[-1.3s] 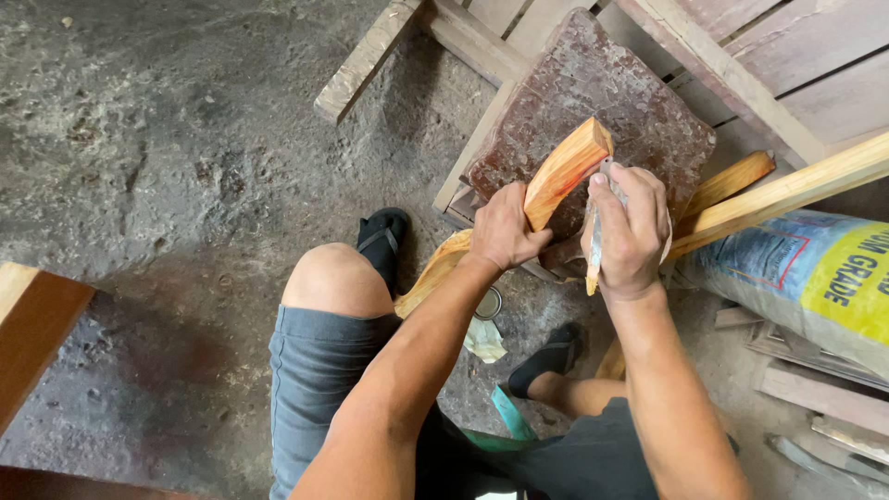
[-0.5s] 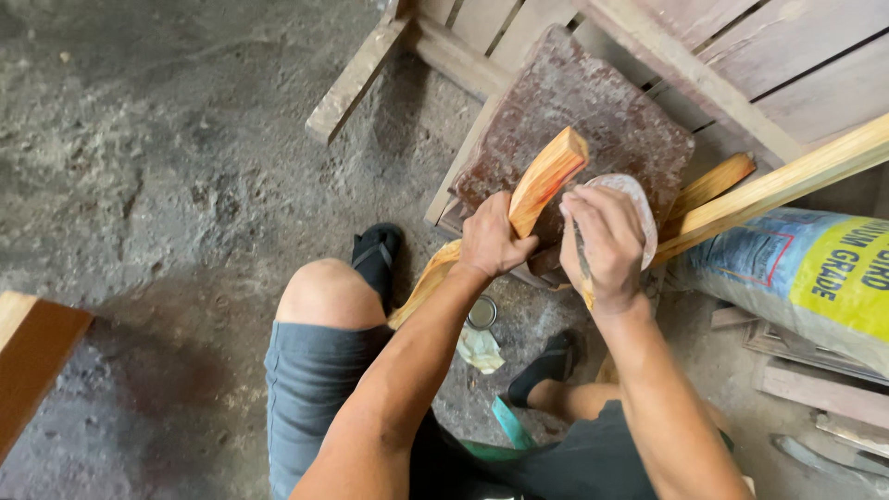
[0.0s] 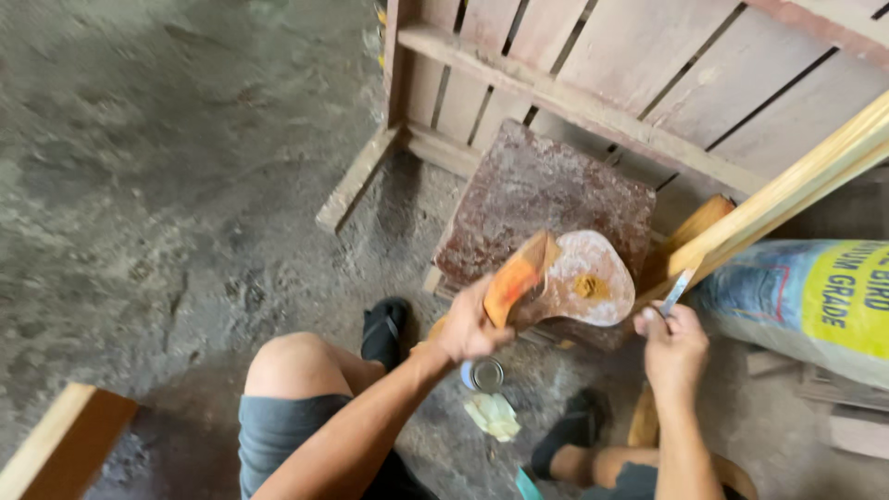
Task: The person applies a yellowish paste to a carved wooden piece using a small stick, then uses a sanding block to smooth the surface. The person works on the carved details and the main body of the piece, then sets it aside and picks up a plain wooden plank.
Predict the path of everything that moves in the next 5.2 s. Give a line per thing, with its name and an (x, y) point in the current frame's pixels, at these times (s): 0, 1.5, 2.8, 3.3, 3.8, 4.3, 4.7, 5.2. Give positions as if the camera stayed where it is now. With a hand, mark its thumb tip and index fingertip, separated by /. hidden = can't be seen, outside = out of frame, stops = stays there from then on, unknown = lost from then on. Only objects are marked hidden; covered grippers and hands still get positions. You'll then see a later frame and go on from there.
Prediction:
curved carved wooden piece: (500, 300) (515, 276) stops
small thin putty applicator stick: (675, 292) (599, 293) (546, 254) (539, 252) (545, 252) (532, 260) (529, 272) (534, 260)
left hand: (511, 325)/(505, 284) (529, 299)/(516, 272) stops
right hand: (649, 304)/(654, 297) (607, 317)/(605, 301) (562, 279)/(543, 254) (555, 269)/(540, 248) (561, 272)/(544, 249) (554, 286)/(537, 263) (557, 291)/(541, 274) (556, 284)/(538, 260)

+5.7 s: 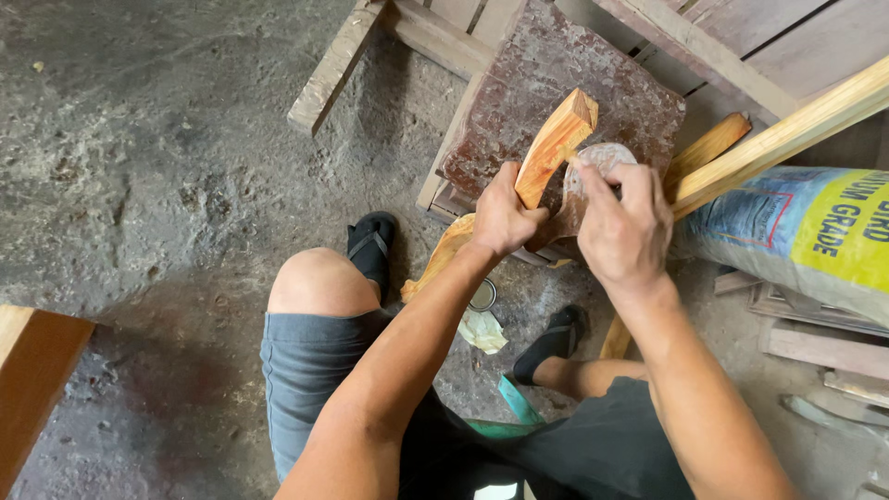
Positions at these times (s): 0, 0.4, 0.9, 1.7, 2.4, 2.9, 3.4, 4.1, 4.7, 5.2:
small thin putty applicator stick: (576, 162) (580, 160) (598, 146) (595, 138) (572, 167) (574, 160) (602, 132) (620, 151) (590, 147) (594, 139)
right hand: (599, 185)/(581, 159) (605, 189)/(589, 159) (607, 177)/(607, 148) (616, 169)/(600, 145) (592, 197)/(574, 169) (597, 183)/(577, 156) (636, 168)/(619, 142) (635, 186)/(628, 159) (612, 183)/(592, 156) (625, 172)/(606, 149)

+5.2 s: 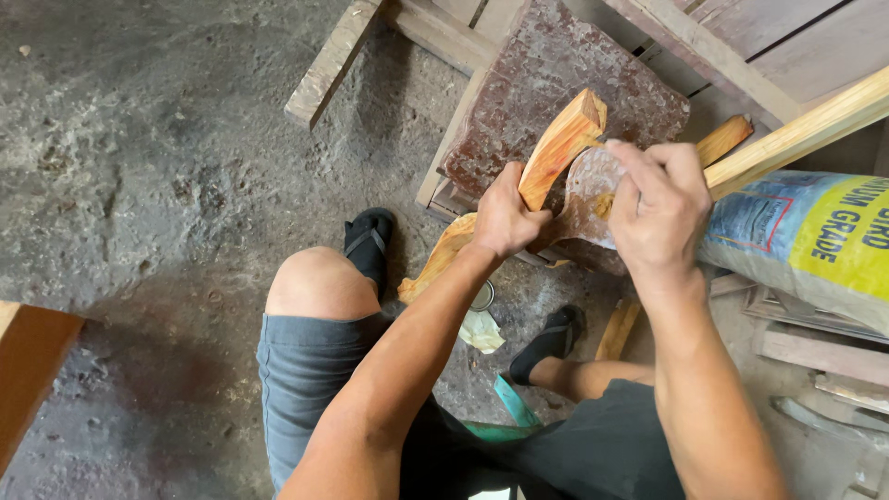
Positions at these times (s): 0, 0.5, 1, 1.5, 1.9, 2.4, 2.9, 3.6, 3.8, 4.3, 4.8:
small thin putty applicator stick: (601, 140) (615, 138) (614, 133) (615, 122) (615, 124) (627, 102) (620, 132) (617, 105) (610, 110) (616, 122) (626, 132)
right hand: (631, 174)/(613, 151) (642, 168)/(628, 139) (647, 149)/(629, 130) (648, 144)/(630, 121) (648, 144)/(629, 123) (655, 119)/(638, 101) (656, 143)/(635, 131) (650, 113)/(633, 102) (635, 124)/(620, 110) (637, 129)/(621, 115) (652, 147)/(639, 129)

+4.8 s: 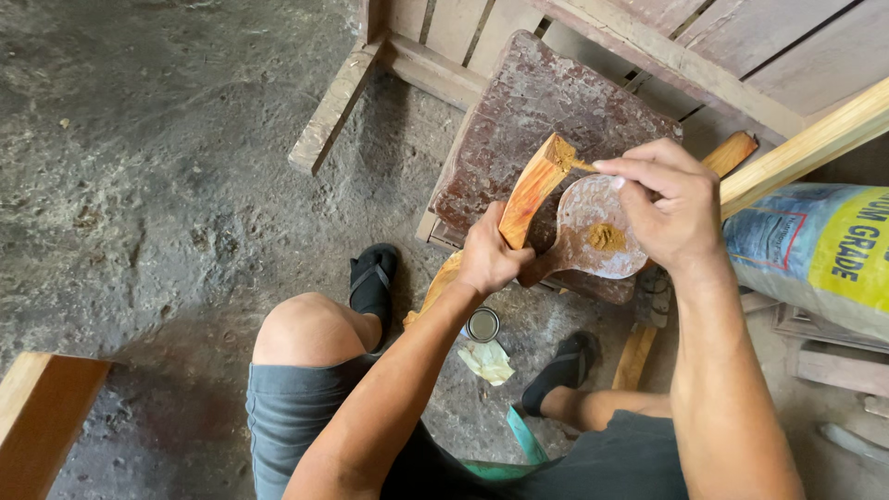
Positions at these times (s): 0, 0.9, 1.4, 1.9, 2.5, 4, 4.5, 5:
small thin putty applicator stick: (590, 168) (576, 175) (579, 180) (560, 188) (555, 186) (564, 186) (551, 194) (561, 184)
right hand: (620, 181)/(602, 165) (608, 195)/(590, 174) (608, 212)/(593, 184) (582, 222)/(566, 191) (576, 212)/(559, 182) (584, 214)/(567, 183) (572, 227)/(556, 202) (585, 217)/(567, 186)

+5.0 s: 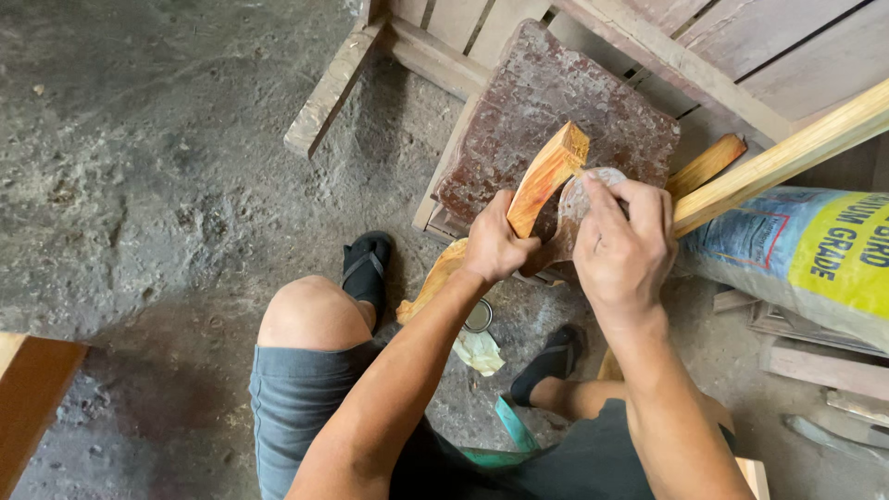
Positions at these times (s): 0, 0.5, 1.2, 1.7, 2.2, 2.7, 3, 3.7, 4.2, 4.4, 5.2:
curved carved wooden piece: (522, 214) (521, 215) (520, 259) (531, 275) (537, 283) (534, 297) (534, 296) (534, 301) (533, 305) stops
small thin putty applicator stick: (579, 172) (553, 206) (655, 235) (647, 310) (651, 294) (645, 302) (657, 310) (651, 332) (653, 341) (641, 330) (652, 334)
left hand: (533, 236)/(517, 207) (532, 238)/(516, 208) (538, 286)/(534, 242) (547, 299)/(555, 268) (548, 311)/(558, 278) (545, 329)/(572, 294) (544, 331)/(569, 298) (539, 336)/(574, 304) (539, 339)/(569, 311) (540, 344)/(568, 319) (534, 342)/(563, 319)
right hand: (600, 207)/(587, 174) (579, 225)/(564, 202) (677, 253)/(679, 233) (662, 329)/(671, 308) (656, 322)/(654, 298) (671, 319)/(668, 303) (660, 336)/(651, 325) (658, 350)/(644, 337) (677, 346)/(669, 334) (662, 343)/(653, 331) (682, 347)/(673, 331)

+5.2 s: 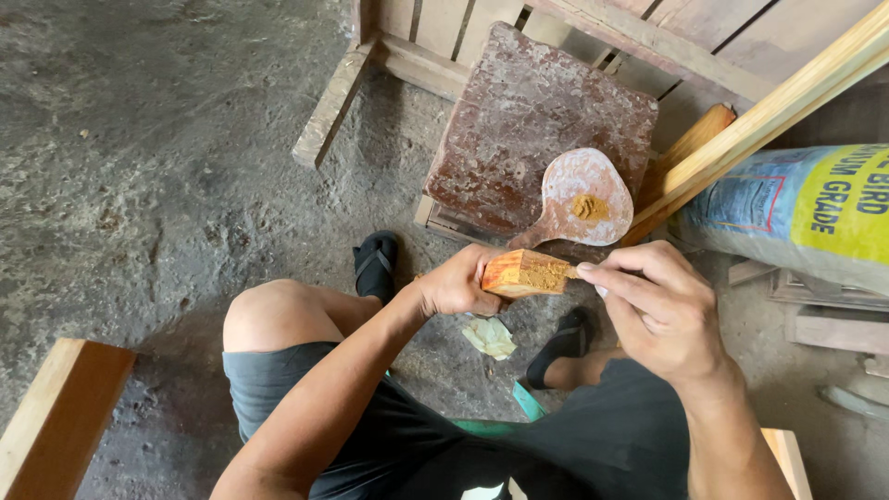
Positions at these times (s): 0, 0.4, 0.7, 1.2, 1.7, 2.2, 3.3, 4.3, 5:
curved carved wooden piece: (496, 275) (494, 268) (495, 262) (497, 258) (500, 262) (496, 265) (478, 206) (474, 176) (485, 195)
small thin putty applicator stick: (575, 272) (569, 267) (558, 279) (549, 269) (564, 254) (593, 240) (595, 229) (561, 259) (523, 222)
left hand: (499, 306)/(526, 282) (500, 302)/(528, 275) (505, 295)/(532, 261) (509, 288)/(516, 264) (511, 287)/(512, 268) (508, 291)/(511, 271) (489, 233)/(484, 195) (415, 99)/(432, 105) (437, 97)/(478, 112)
right hand: (607, 282)/(590, 265) (603, 286)/(584, 266) (596, 300)/(576, 278) (569, 282)/(570, 267) (581, 265)/(582, 251) (612, 250)/(614, 238) (604, 245)/(605, 238) (564, 278)/(561, 283) (547, 244)/(536, 222)

